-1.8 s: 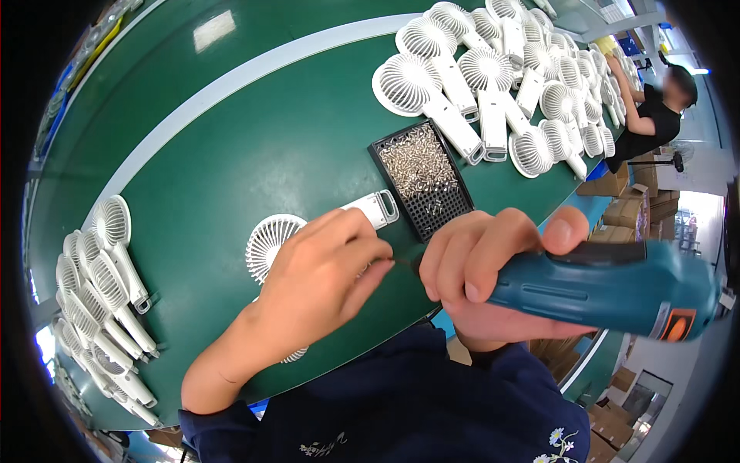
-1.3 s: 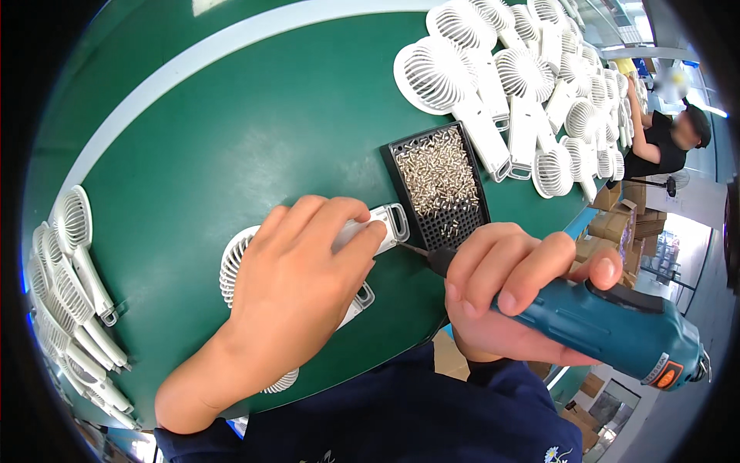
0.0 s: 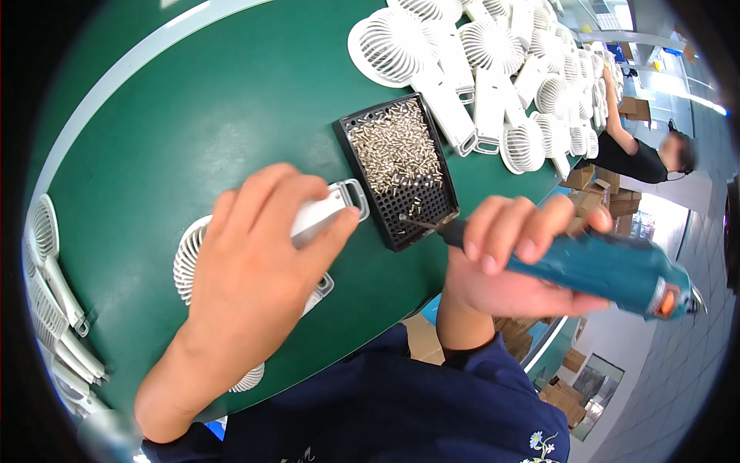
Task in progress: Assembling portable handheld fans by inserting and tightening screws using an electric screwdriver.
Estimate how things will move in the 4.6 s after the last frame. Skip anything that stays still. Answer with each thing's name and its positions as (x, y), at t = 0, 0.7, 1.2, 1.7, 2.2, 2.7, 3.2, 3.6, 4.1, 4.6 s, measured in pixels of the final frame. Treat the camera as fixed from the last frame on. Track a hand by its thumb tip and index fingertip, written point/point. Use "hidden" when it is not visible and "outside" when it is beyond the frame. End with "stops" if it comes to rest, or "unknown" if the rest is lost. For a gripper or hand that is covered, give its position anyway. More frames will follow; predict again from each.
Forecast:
teal electric screwdriver: (578, 264) (576, 276) (573, 289) (580, 310) (517, 374) (485, 383) (501, 378) (538, 446) outside outside
left hand: (312, 248)/(344, 215) (344, 289)/(357, 279) (341, 282)/(348, 276) (332, 270)/(342, 265) (280, 194)/(274, 194) (280, 190)/(271, 188) (258, 307)/(246, 301) (235, 314)/(263, 316) (293, 337)/(322, 342) (300, 330)/(334, 330)

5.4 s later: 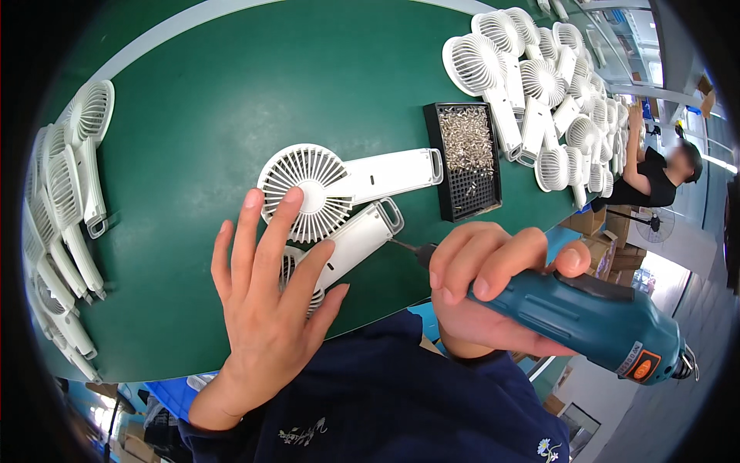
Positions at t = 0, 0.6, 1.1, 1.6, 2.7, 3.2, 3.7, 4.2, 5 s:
teal electric screwdriver: (555, 310) (550, 320) (552, 320) (551, 269) (502, 241) (499, 255) (531, 259) (604, 244) (602, 235)
white handheld fan: (349, 182) (349, 182) (349, 182) (347, 158) (130, 124) (147, 113) (162, 108) (287, 148) (357, 170)
white handheld fan: (327, 259) (327, 260) (328, 259) (355, 232) (78, 160) (90, 163) (149, 194) (292, 213) (348, 228)
left hand: (319, 292)/(320, 249) (318, 284)/(318, 250) (322, 282)/(322, 251) (374, 243)/(366, 206) (141, 176)/(98, 147) (156, 169)/(125, 114) (177, 209)/(167, 102) (303, 221)/(313, 129) (398, 249)/(436, 192)
right hand: (581, 358)/(585, 257) (571, 369)/(588, 269) (551, 366)/(553, 265) (571, 290)/(557, 234) (518, 253)/(490, 212) (520, 264)/(492, 226) (547, 275)/(525, 230) (613, 285)/(620, 208) (631, 265)/(632, 200)

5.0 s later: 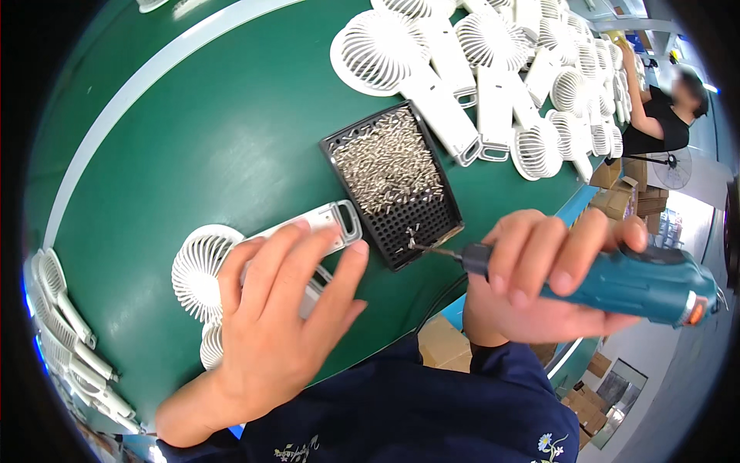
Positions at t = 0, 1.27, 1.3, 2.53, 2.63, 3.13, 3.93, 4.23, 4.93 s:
teal electric screwdriver: (595, 278) (526, 374) (526, 370) (528, 349) (528, 347) (563, 289) (569, 308) (542, 283) (599, 271)
left hand: (338, 309)/(352, 251) (332, 276)/(332, 232) (326, 272)/(324, 227) (326, 265)/(328, 221) (326, 264)/(328, 222) (348, 271)/(337, 263) (337, 273)/(326, 215) (328, 262)/(320, 207) (330, 264)/(325, 209)
right hand: (639, 315)/(646, 224) (573, 444)/(628, 362) (577, 441)/(629, 349) unknown

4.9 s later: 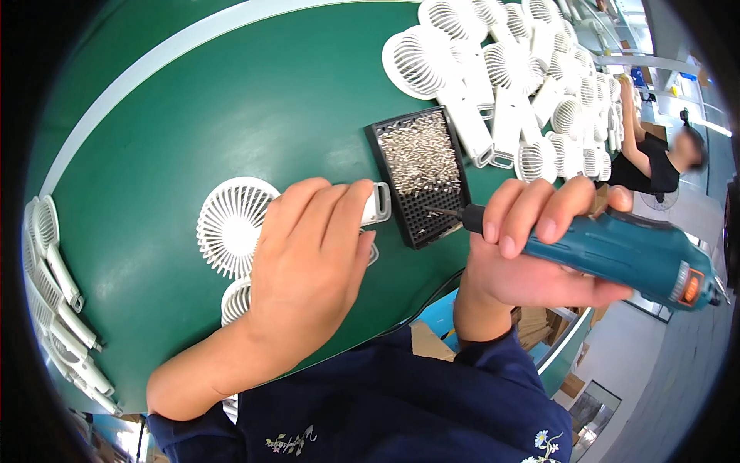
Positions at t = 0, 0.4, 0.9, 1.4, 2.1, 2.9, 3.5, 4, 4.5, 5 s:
teal electric screwdriver: (590, 247) (582, 248) (591, 270) (585, 274) (566, 321) (570, 287) (574, 279) (570, 324) (546, 336) (532, 365)
left hand: (355, 240)/(364, 185) (352, 238)/(375, 193) (379, 272)/(403, 241) (386, 276)/(385, 268) (336, 272)/(364, 221) (355, 279)/(401, 255) (386, 287)/(389, 275) (375, 283)/(396, 262) unknown
right hand: (632, 297)/(628, 184) (607, 296)/(603, 195) (630, 306)/(629, 208) (624, 296)/(616, 216) (587, 366)/(584, 259) (620, 320)/(618, 223) (626, 298)/(609, 211) (602, 356)/(605, 264) (563, 378)/(552, 285) (549, 386)/(557, 320)

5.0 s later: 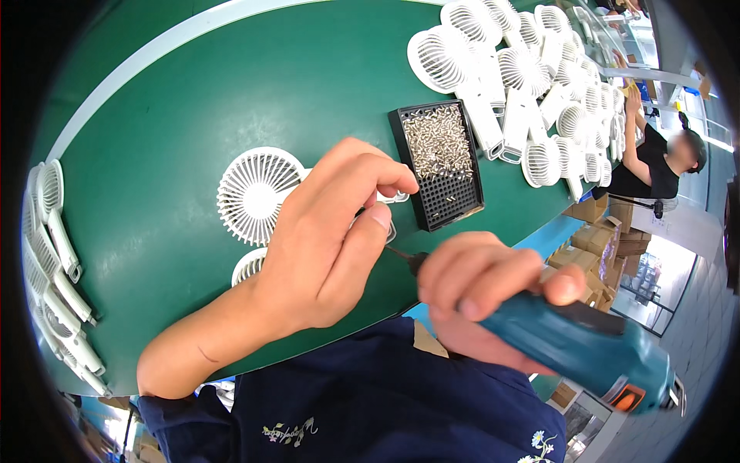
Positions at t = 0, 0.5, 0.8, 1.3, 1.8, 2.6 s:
teal electric screwdriver: (549, 333) (579, 252) (582, 253) (581, 269) (578, 264) (592, 290)
left hand: (373, 209)/(403, 186) (375, 206)/(402, 189) (389, 226)/(408, 203) (404, 263)/(404, 251) (404, 269)/(402, 256) (394, 264)/(409, 250)
right hand: (564, 358)/(572, 285) (601, 297)/(599, 205) (604, 297)/(602, 206) (622, 301)/(621, 215) (622, 293)/(613, 206) (619, 328)/(598, 240)

